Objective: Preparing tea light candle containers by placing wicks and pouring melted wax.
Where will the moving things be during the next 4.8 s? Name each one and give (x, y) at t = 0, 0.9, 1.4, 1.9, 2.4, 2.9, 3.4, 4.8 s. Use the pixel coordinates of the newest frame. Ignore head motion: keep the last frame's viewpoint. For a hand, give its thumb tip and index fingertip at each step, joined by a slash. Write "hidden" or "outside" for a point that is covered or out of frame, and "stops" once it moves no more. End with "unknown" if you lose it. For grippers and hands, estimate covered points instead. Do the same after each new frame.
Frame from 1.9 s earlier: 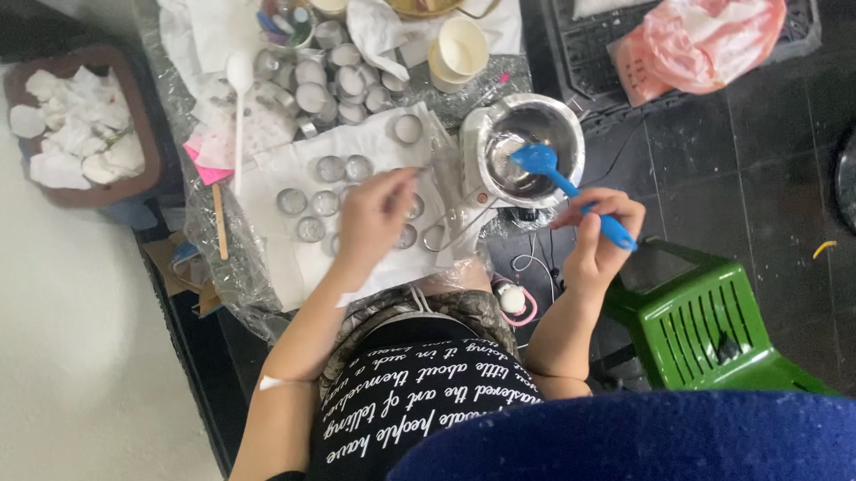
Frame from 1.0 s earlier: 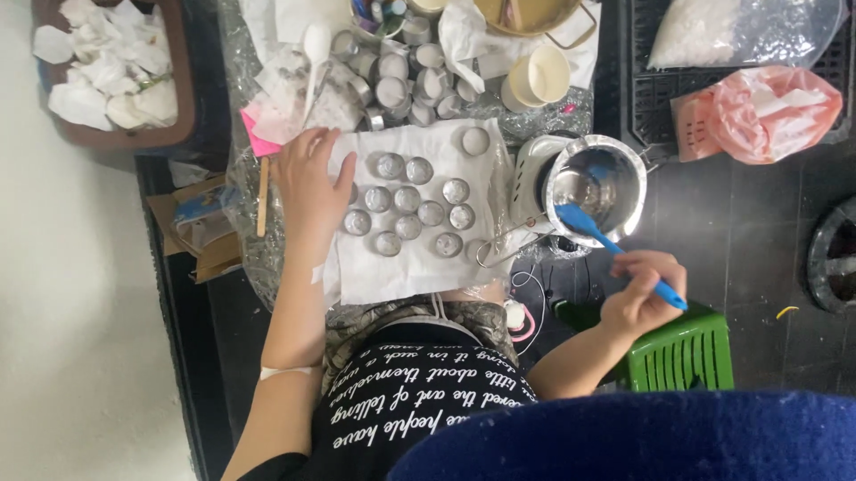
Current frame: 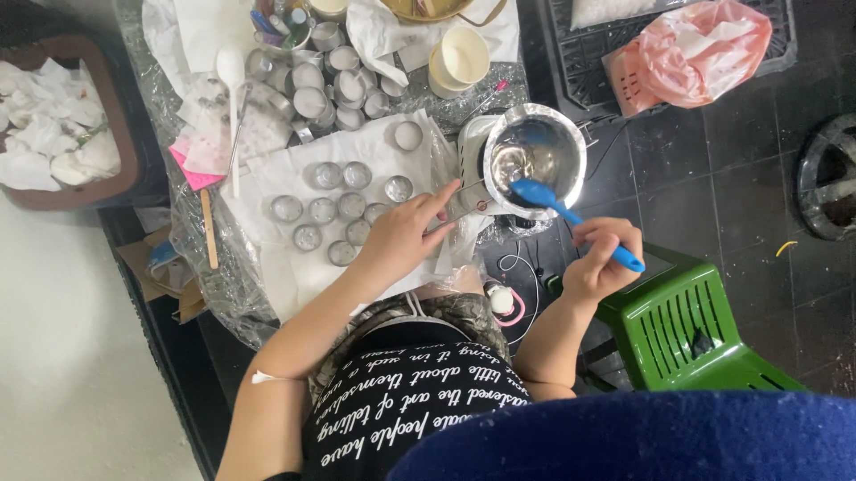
blue silicone spatula: (572, 219) (575, 196) (578, 190) (567, 184) (563, 172) (563, 192) (563, 200) (606, 207)
steel melting pot with wire handle: (532, 160) (542, 140) (542, 140) (542, 140) (542, 140) (542, 140) (532, 144) (527, 143)
thin metal needle tool with pink tip: (492, 91) (511, 73) (522, 62) (321, 109) (293, 140) stops
left hand: (451, 227)/(456, 177) (505, 84)/(507, 72) (519, 68)/(510, 61) (308, 104)/(301, 96) (275, 148)/(261, 145) (442, 187)/(419, 129) (458, 227)/(442, 201) (467, 218)/(454, 203)
right hand: (606, 232)/(593, 232) (608, 211)/(590, 219) (621, 201)/(596, 210) (608, 183)/(584, 198) (580, 179)/(570, 189) (588, 188)/(573, 196) (605, 212)/(585, 219) (632, 222)/(637, 214)

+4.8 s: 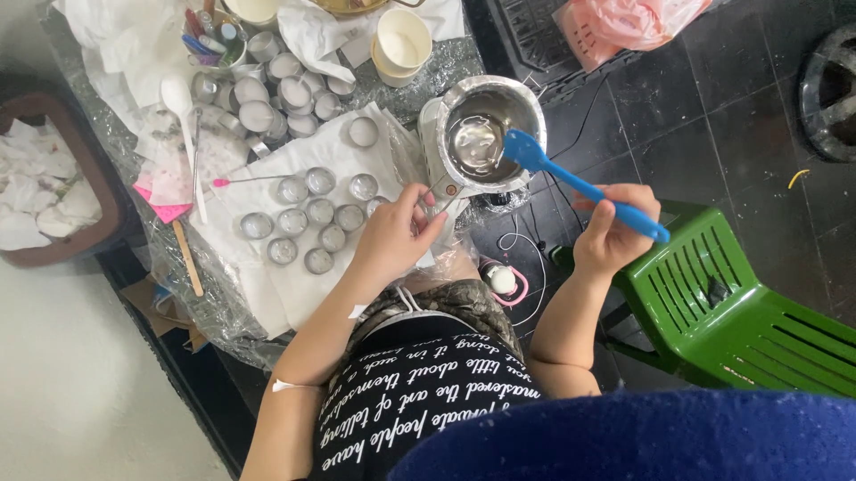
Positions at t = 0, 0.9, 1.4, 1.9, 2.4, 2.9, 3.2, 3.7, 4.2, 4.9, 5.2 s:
blue silicone spatula: (580, 184) (579, 191) (550, 174) (546, 182) (548, 205) (537, 161) (533, 150) (532, 140) stops
steel melting pot with wire handle: (491, 134) (490, 131) (489, 143) (495, 149) (499, 149) (483, 133) (486, 125) stops
left hand: (445, 216)/(431, 203) (447, 217)/(430, 207) (449, 230)/(427, 225) (450, 235)/(429, 234) (451, 233)/(430, 233) (442, 221)/(429, 214) (444, 217)/(415, 172) (254, 177)/(255, 159) (231, 173)/(226, 172) (467, 205)/(454, 178) (456, 204)/(434, 161)
right hand: (607, 197)/(612, 187) (609, 210)/(621, 202) (563, 184)/(573, 182) (548, 209)/(560, 206) (562, 201)/(562, 205) (575, 159)/(582, 156) (562, 145)/(583, 133) (664, 227)/(689, 216) (483, 178)/(504, 172) (531, 187)/(516, 181) (527, 199)/(528, 193)

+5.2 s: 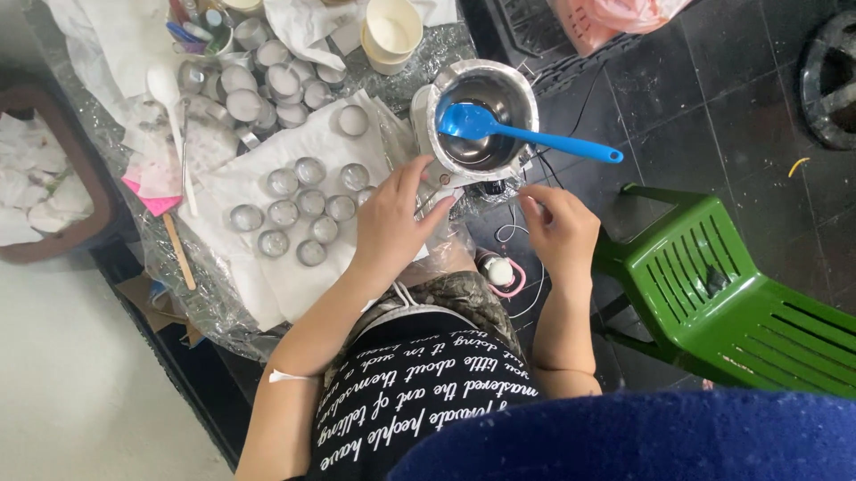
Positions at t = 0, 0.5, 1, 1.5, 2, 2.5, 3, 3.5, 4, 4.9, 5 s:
thin metal needle tool with pink tip: hidden hidden hidden hidden hidden hidden hidden hidden hidden (330, 183) (275, 173)
left hand: (453, 203)/(431, 159) (447, 193)/(432, 165) (448, 191)/(432, 161) (445, 190)/(430, 157) (443, 190)/(427, 159) (443, 193)/(429, 162) (446, 191)/(431, 160) (447, 193)/(430, 161) (456, 203)/(430, 160) (310, 195)/(307, 180) (253, 189)/(252, 174)
right hand: (525, 197)/(526, 191) (520, 196)/(523, 192) (524, 189)/(523, 186) (512, 177)/(511, 174) (517, 184)/(516, 179) (524, 180)/(524, 175) (530, 170)/(520, 139) (497, 151)/(528, 174) (516, 149)/(517, 124) (401, 208)/(408, 189) (480, 209)/(509, 204)

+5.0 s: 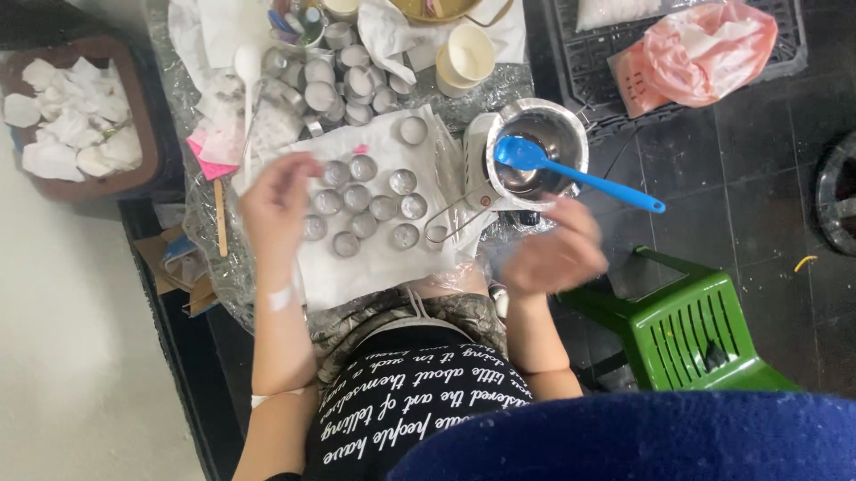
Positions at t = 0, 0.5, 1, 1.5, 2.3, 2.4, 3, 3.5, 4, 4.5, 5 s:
blue silicone spatula: (576, 175) (581, 176) (558, 194) (561, 204) (575, 210) (570, 222) (554, 215) (570, 197) (585, 196) (590, 184) (592, 201)
steel melting pot with wire handle: (536, 152) (536, 152) (530, 159) (524, 168) (528, 166) (528, 166) (521, 161) (526, 163) stops
thin metal needle tool with pink tip: (332, 159) (281, 154) stops
left hand: (306, 170)/(308, 157) (289, 157)/(288, 153) (470, 229)/(461, 204) (471, 243)/(455, 229) (478, 246)/(457, 235) (480, 247)/(458, 237) (490, 231)/(502, 239) (500, 223)/(512, 246) (499, 227)/(505, 247) (493, 217)/(504, 250) (492, 215)/(501, 250)
right hand: (534, 229)/(565, 230) (614, 193)/(626, 175) (574, 207)/(582, 207) (577, 221)/(581, 223) (586, 224)/(590, 227) (586, 231)/(590, 232) (557, 221)/(576, 231) (569, 207)/(585, 219) (596, 198)/(613, 206) (596, 189)/(613, 198) (600, 207)/(620, 211)

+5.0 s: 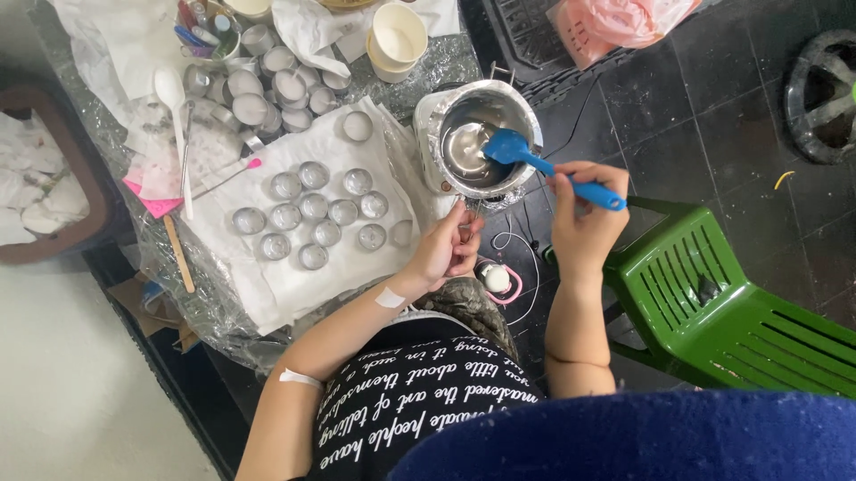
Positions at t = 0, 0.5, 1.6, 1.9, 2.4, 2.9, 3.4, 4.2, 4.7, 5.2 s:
blue silicone spatula: (551, 170) (548, 156) (564, 153) (555, 139) (573, 130) (550, 133) (539, 138) (534, 117) (548, 131) (534, 158)
steel melting pot with wire handle: (486, 142) (487, 145) (496, 153) (494, 150) (503, 149) (500, 148) (492, 130) (492, 132) (495, 142) (490, 148)
left hand: (457, 200)/(473, 234) (458, 204)/(470, 237) (466, 210)/(476, 247) (466, 208)/(475, 245) (466, 201)/(469, 239) (455, 188)/(452, 227) (439, 172)/(439, 211) (440, 176)/(437, 214) (443, 186)/(444, 225) (444, 198)/(448, 235)
right hand: (560, 175)/(580, 176) (557, 165)/(572, 169) (573, 123)/(583, 136) (559, 118)/(575, 124) (571, 134)/(575, 112) (529, 161)/(537, 139) (513, 159)/(536, 145) (506, 133)/(536, 120) (524, 113)/(541, 122) (528, 142)/(528, 152)

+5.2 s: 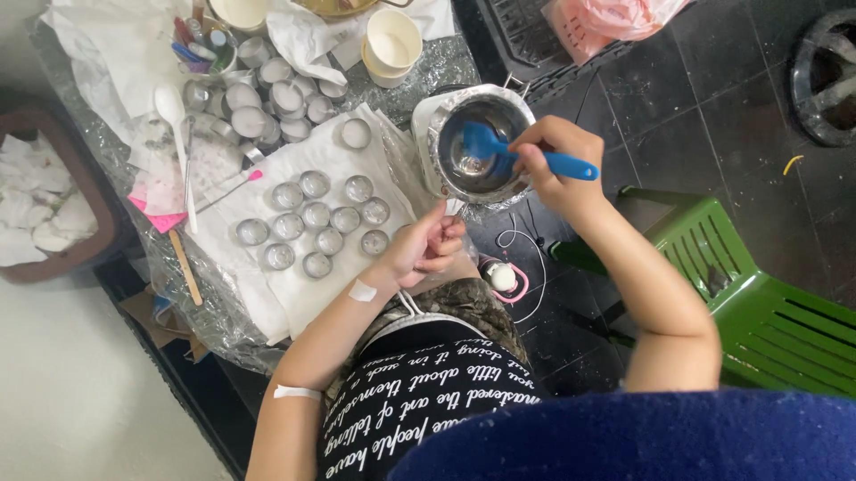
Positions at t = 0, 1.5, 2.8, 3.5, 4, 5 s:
blue silicone spatula: (527, 156) (518, 206) (507, 214) (540, 185) (534, 169) (536, 147)
left hand: (440, 198)/(445, 236) (440, 214)/(449, 248) (449, 211)/(462, 248) (449, 210)/(458, 246) stops
right hand: (520, 141)/(520, 150) (530, 185)/(520, 195) (512, 223)/(499, 213) (532, 184)/(542, 182) (528, 170)/(533, 174) (536, 151)/(541, 150)

